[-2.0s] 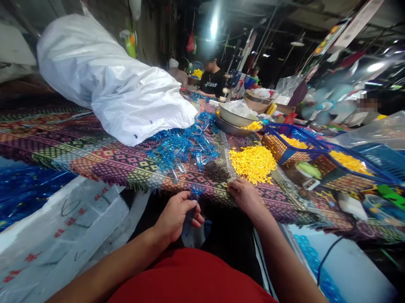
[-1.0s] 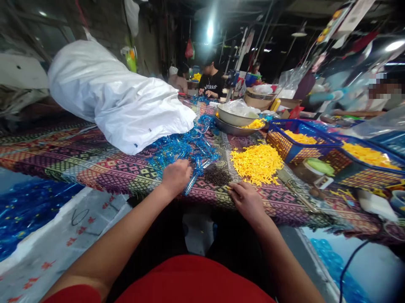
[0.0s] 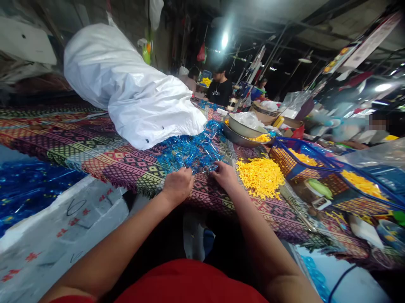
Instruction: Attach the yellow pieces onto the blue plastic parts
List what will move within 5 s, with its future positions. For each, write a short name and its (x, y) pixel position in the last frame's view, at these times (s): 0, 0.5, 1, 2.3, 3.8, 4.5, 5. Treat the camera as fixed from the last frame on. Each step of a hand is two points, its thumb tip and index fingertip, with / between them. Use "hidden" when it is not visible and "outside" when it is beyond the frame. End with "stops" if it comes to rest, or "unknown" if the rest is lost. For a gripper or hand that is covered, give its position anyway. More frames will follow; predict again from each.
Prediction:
translucent blue plastic shell: (193, 172) (206, 198) (210, 211) (201, 220) (195, 214) (203, 202) (205, 201)
left hand: (194, 177)/(191, 177) (211, 184)/(209, 187) (219, 209)/(215, 208) (209, 205)/(208, 215) (202, 200)/(201, 209) (206, 202)/(205, 211) (208, 203)/(206, 212)
right hand: (212, 171)/(212, 164) (218, 202)/(215, 197) (238, 198)/(237, 202) (223, 190)/(222, 193) (213, 193)/(208, 192) (213, 204)/(211, 201) (210, 207)/(210, 206)

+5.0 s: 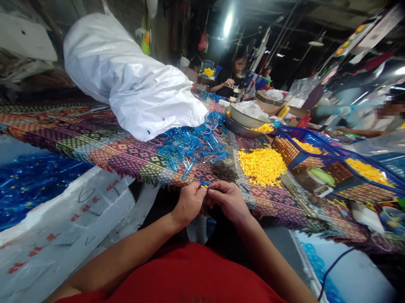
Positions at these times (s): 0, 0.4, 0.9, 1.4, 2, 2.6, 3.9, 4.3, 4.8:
translucent blue plastic shell: (204, 187) (203, 191) (205, 189) (207, 189) (209, 191) (209, 190) (209, 188) (211, 189) (214, 187)
left hand: (207, 188)/(205, 196) (207, 189)/(207, 196) (206, 190)/(205, 199) (208, 193)/(205, 201) (211, 196)/(207, 203) (208, 196)/(208, 201) (207, 194)/(210, 198) (210, 195)/(214, 197) (214, 194)/(217, 197)
right hand: (209, 192)/(209, 191) (208, 194)/(209, 193) (211, 190)/(212, 192) (212, 190)/(213, 191) (216, 193)/(211, 193) (217, 192)/(210, 191) (216, 189)/(210, 189) (221, 190)/(216, 187) (222, 195)/(216, 194)

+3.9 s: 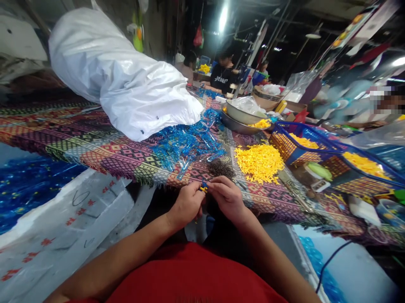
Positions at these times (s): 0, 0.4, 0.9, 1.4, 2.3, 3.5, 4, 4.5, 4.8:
translucent blue plastic shell: (204, 187) (206, 188) (209, 187) (209, 189) (212, 192) (211, 188) (207, 203) (201, 185) (197, 184)
small yellow plastic piece: (202, 189) (205, 190) (207, 188) (209, 187) (210, 190) (212, 188) (213, 188) (199, 186) (191, 186)
left hand: (202, 194)/(206, 197) (205, 194)/(209, 196) (209, 193)/(213, 196) (212, 192)/(214, 194) (214, 194)/(217, 196) (212, 193)/(215, 197) (216, 191)/(220, 193) (205, 189)/(207, 193) (203, 189)/(205, 194)
right hand: (211, 188)/(204, 188) (216, 189)/(211, 186) (217, 194)/(211, 193) (217, 194)/(213, 192) (220, 194)/(214, 191) (221, 193)/(216, 187) (218, 194)/(213, 194) (204, 190)/(202, 194) (200, 190)/(199, 194)

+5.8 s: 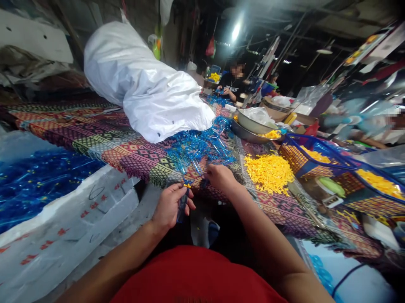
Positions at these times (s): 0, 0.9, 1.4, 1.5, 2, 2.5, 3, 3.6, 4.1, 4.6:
translucent blue plastic shell: (183, 202) (188, 202) (200, 185) (203, 183) (214, 185) (215, 186) (216, 186) (212, 189) (208, 199) (214, 196)
small yellow plastic piece: (187, 186) (192, 185) (202, 181) (205, 179) (216, 186) (218, 187) (218, 187) (214, 188) (216, 185) hidden
translucent blue plastic shell: hidden (207, 177) (215, 173) (220, 172) (222, 181) (223, 182) (221, 182) (217, 185) (212, 195) (217, 191)
left hand: (189, 188)/(190, 191) (193, 187)/(194, 189) (205, 188)/(204, 181) (208, 187)/(207, 177) (220, 193)/(218, 178) (222, 195)/(221, 180) (222, 196)/(225, 187) (218, 197)/(219, 190) (214, 191)/(212, 179) (215, 196)/(214, 186)
right hand: (204, 174)/(207, 173) (212, 182)/(210, 178) (218, 180)/(217, 173) (221, 182)/(220, 174) (224, 188)/(220, 182) (224, 189)/(220, 182) (220, 192)/(219, 189) (217, 191)/(216, 192) (213, 191)/(214, 195) (217, 188)/(217, 190)

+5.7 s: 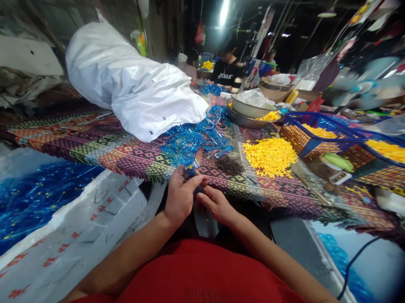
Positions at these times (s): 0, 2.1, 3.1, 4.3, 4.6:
translucent blue plastic shell: hidden hidden (156, 146) (206, 189) (206, 191)
right hand: (197, 194)/(200, 206) (230, 175)/(226, 165) (240, 171)/(237, 173) (227, 174)/(226, 175) (225, 174)/(223, 177)

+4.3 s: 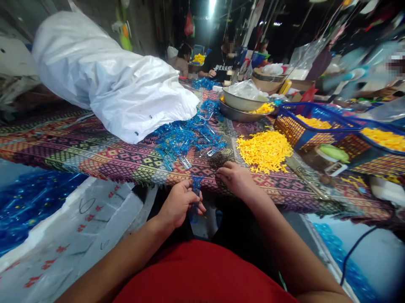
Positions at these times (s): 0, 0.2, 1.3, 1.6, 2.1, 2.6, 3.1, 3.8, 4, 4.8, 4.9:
translucent blue plastic shell: (196, 194) (195, 196) (194, 197) (194, 200) (195, 204) (195, 205) (195, 204) (196, 204) (197, 205) (201, 206) (203, 197)
small yellow plastic piece: hidden hidden hidden hidden hidden hidden hidden (250, 174) (250, 176) (215, 187) (207, 190)
left hand: (200, 200)/(201, 191) (201, 199)/(200, 192) (200, 193)/(199, 193) (200, 193)/(199, 196) (202, 196)/(201, 198) (203, 197)/(202, 200) (202, 198)/(201, 200) (204, 197)/(203, 200) (204, 198)/(203, 200) (208, 198)/(208, 197) (208, 200)/(209, 198)
right hand: (220, 174)/(218, 175) (217, 174)/(215, 177) (213, 176)/(213, 180) (232, 169)/(228, 168) (251, 170)/(250, 171) (252, 172)/(249, 172) (252, 171)/(250, 174) (252, 172)/(249, 175) (255, 171)/(252, 172) (221, 185)/(218, 187) (211, 189)/(208, 191)

